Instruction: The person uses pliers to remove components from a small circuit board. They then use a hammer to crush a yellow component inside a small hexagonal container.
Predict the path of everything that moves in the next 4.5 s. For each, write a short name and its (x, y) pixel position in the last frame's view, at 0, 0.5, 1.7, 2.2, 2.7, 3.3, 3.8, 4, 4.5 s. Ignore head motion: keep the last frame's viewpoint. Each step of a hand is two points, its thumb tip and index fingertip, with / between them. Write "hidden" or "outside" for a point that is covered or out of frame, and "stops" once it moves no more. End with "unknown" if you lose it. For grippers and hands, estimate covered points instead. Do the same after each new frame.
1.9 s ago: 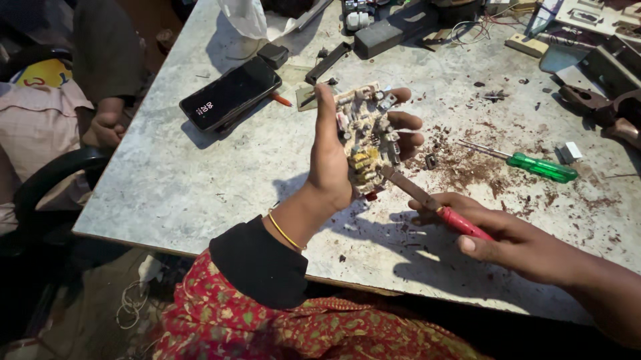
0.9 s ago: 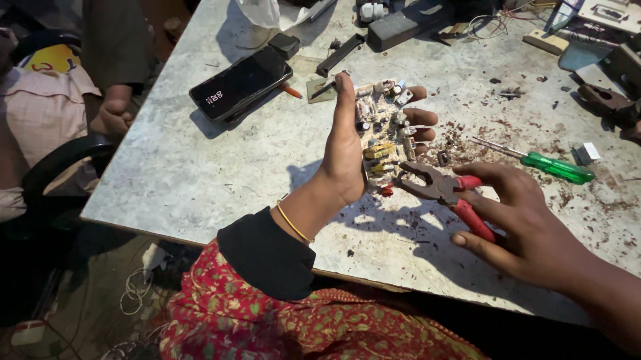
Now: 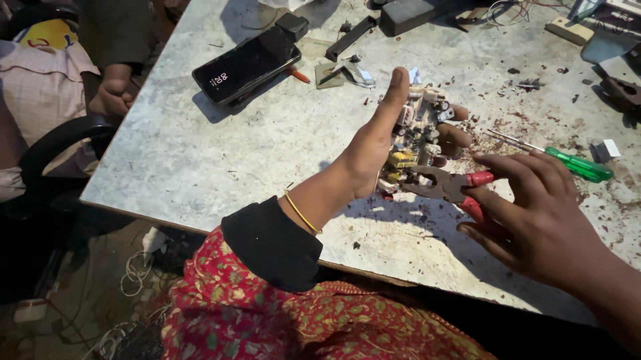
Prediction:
small circuit board: (418, 138) (422, 153) (413, 138) (419, 128) (394, 116) (435, 154) (447, 178) (452, 168) (453, 168)
red-handled pliers: (462, 190) (454, 196) (464, 203) (463, 202) (475, 184) hidden hidden hidden hidden
small yellow component: (395, 176) (394, 185) (404, 172) (406, 170) (391, 143) (431, 181) hidden hidden hidden
left hand: (395, 74)/(465, 114) (421, 91)/(429, 85) (381, 80)/(445, 106) (386, 88)/(451, 94) (361, 58)/(422, 71) (419, 93)/(460, 109) (452, 109)/(480, 148) (473, 136)/(479, 154) (471, 140)/(463, 141)
right hand: (467, 227)/(475, 195) (469, 227)/(471, 195) (477, 233)/(464, 180) (483, 231)/(466, 188) (479, 207)/(476, 170) (475, 196)/(471, 166) (483, 201)/(464, 186) (494, 199)/(479, 170) (483, 207)/(479, 183)

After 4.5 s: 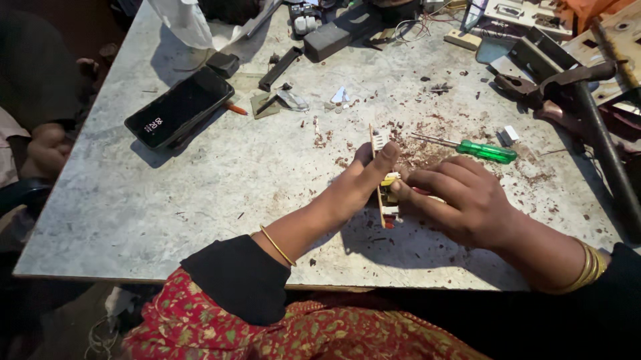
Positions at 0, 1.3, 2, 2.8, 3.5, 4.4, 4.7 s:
small circuit board: (383, 176) (366, 166) (369, 153) (334, 136) (329, 135) (372, 190) (367, 187)
red-handled pliers: hidden hidden hidden (404, 195) (395, 181) (430, 137) (440, 136)
left hand: (387, 150)/(389, 151) (365, 136)/(379, 131) (373, 151)/(379, 122) (313, 102)/(349, 102) (301, 100)/(334, 84) (374, 149)/(414, 176) (367, 150)/(411, 174)
right hand: (409, 206)/(399, 186) (396, 195)/(390, 165) (376, 200)/(386, 175) (412, 195)/(408, 183) (423, 191)/(405, 166) (427, 168)/(431, 138) (437, 158)/(446, 147)

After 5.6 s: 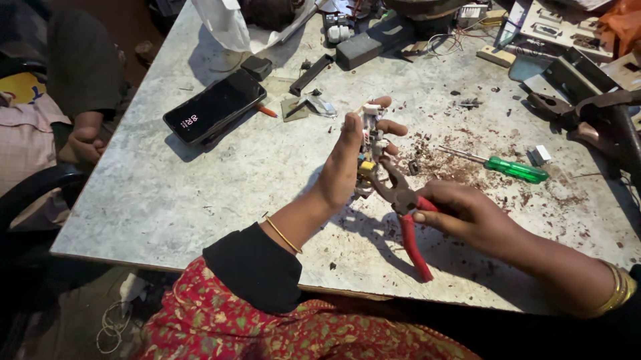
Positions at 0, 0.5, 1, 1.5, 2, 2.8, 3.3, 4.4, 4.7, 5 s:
small circuit board: (369, 150) (363, 153) (360, 148) (371, 150) (385, 150) (379, 145) (387, 154) (382, 162) (387, 162) (311, 129)
red-handled pliers: (410, 207) (412, 209) (411, 220) (413, 221) (405, 224) (413, 211) (412, 222) (418, 235) (416, 239) (434, 291)
small yellow component: hidden (361, 183) hidden hidden hidden hidden hidden hidden hidden (364, 253)
left hand: (349, 115)/(389, 101) (340, 108)/(389, 111) (334, 108)/(382, 101) (353, 127)/(395, 108) (373, 144)/(405, 123) (371, 163)/(392, 114) (375, 155)/(408, 123) (349, 129)/(419, 134) (352, 129)/(424, 138) (248, 102)/(348, 87)
right hand: (420, 219)/(417, 208) (421, 226)/(425, 209) (420, 237)/(423, 210) (422, 240)/(422, 213) (419, 243)/(414, 222) (423, 248)/(416, 181) (431, 260)/(413, 203) (441, 264)/(403, 229) (437, 275)/(398, 231) (475, 331)/(410, 294)

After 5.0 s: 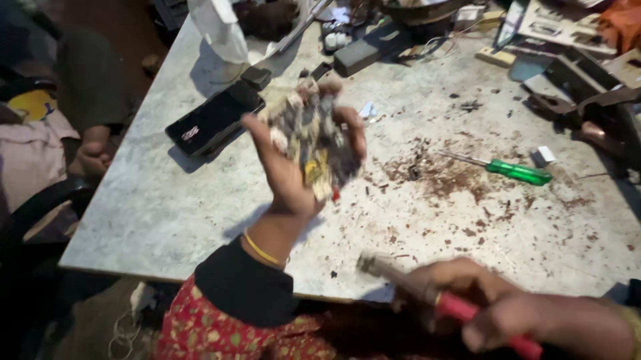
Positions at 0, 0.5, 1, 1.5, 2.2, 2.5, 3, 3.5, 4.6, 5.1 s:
small circuit board: (314, 143) (355, 149) (361, 152) (374, 152) (376, 160) (385, 167) (402, 184) (395, 196) (379, 183) (373, 165)
red-handled pliers: (441, 300) (428, 205) (427, 201) (432, 210) (419, 216) (414, 220) (435, 245) (430, 235) (409, 233) (405, 223)
small yellow component: (367, 263) (394, 158) (393, 174) stops
left hand: (254, 119)/(349, 102) (327, 104)/(379, 110) (342, 108)/(384, 117) (354, 130)/(399, 114) (372, 208)/(393, 121) (393, 214)/(409, 126) (423, 242)/(424, 147) (414, 259)/(422, 162) (404, 230)/(399, 146) (390, 194)/(390, 131)
right hand: (482, 341)/(417, 303) (447, 220)/(423, 197) (433, 228)/(436, 216) (451, 244)/(444, 210) (432, 241)/(420, 202) (432, 242)/(419, 203) (428, 252)/(415, 213) (441, 269)/(412, 218) (426, 252)/(407, 210) (423, 246)/(409, 203)

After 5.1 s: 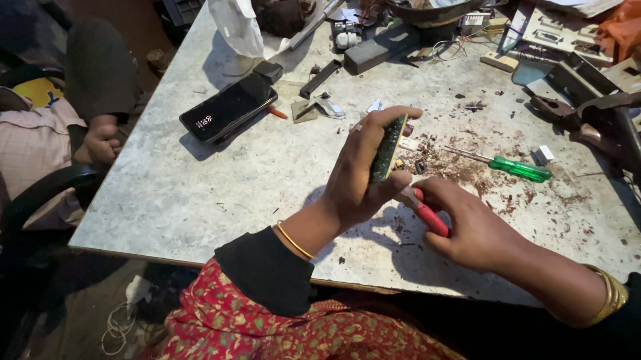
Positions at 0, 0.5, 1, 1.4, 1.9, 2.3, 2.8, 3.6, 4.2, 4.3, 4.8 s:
small circuit board: (391, 148) (374, 151) (377, 174) (378, 183) (376, 181) (369, 150) (381, 147) (418, 168) (414, 163) (412, 165) (400, 171)
red-handled pliers: (420, 206) (420, 173) (424, 178) (424, 182) (444, 181) (467, 151) (510, 127) (513, 131) stops
left hand: (409, 175)/(406, 116) (353, 106)/(390, 115) (373, 112)/(415, 154) (382, 119)/(418, 176) (386, 120)/(419, 153) (353, 95)/(401, 115) (362, 110)/(402, 109) (439, 196)/(435, 134) (421, 171)/(428, 131) (417, 168)/(426, 128) (381, 130)/(423, 133)
right hand: (430, 234)/(416, 192) (431, 198)/(432, 160) (432, 185)/(439, 157) (437, 202)/(431, 162) (453, 214)/(432, 190) (466, 185)/(476, 156) (506, 150)/(521, 132) (419, 196)/(415, 181) (421, 206)/(419, 176) (417, 208)/(416, 178) (426, 201)/(417, 178)

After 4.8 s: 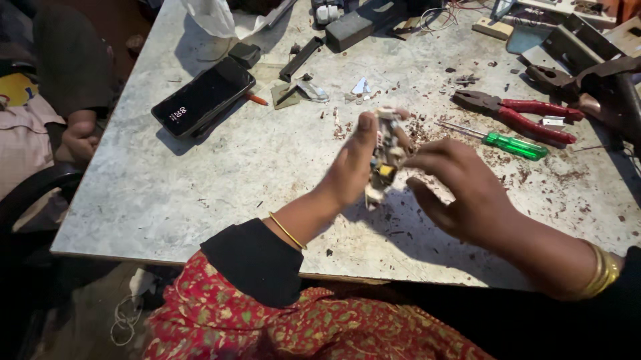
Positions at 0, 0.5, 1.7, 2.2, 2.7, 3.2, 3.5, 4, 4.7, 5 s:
small circuit board: (385, 158) (399, 162) (397, 146) (405, 158) (401, 168) (401, 161) (398, 158) (413, 160) (401, 168) (412, 155)
left hand: (361, 116)/(409, 115) (391, 145)/(421, 131) (388, 154)/(417, 113) (399, 151)/(425, 128) (388, 139)/(429, 130) (388, 151)/(425, 126) (385, 145)/(419, 120) (414, 179)/(430, 130) (392, 150)/(424, 129) (400, 175)/(426, 124)
right hand: (414, 189)/(403, 166) (409, 195)/(414, 179) (409, 192)/(408, 169) (409, 201)/(406, 176) (410, 205)/(410, 176) (409, 200)/(408, 181) (409, 197)/(413, 204) (412, 202)/(413, 212) (409, 207)/(413, 185) (407, 196)/(403, 205)

